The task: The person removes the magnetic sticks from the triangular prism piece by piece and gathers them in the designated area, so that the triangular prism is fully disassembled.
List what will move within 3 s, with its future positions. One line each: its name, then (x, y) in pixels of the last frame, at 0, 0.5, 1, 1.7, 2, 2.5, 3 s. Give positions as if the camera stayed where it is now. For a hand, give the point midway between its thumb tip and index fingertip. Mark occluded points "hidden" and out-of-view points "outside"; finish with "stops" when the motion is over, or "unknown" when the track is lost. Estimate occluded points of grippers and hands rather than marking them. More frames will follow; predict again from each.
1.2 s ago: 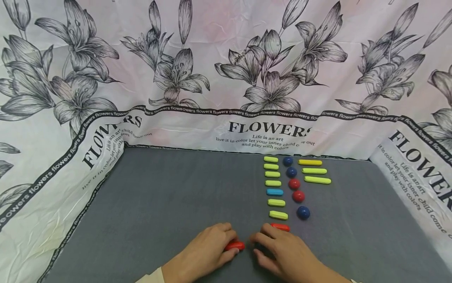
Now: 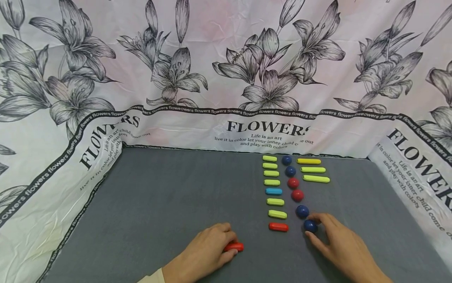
short red magnetic stick: (234, 248) (235, 247) (236, 247) (235, 247) (235, 247) (233, 247) (258, 243)
left hand: (241, 249) (241, 249) (244, 243) (232, 230) (228, 232) (229, 232) (233, 231)
right hand: (310, 227) (308, 229) (308, 227) (278, 237) (255, 247) (236, 250) (262, 245)

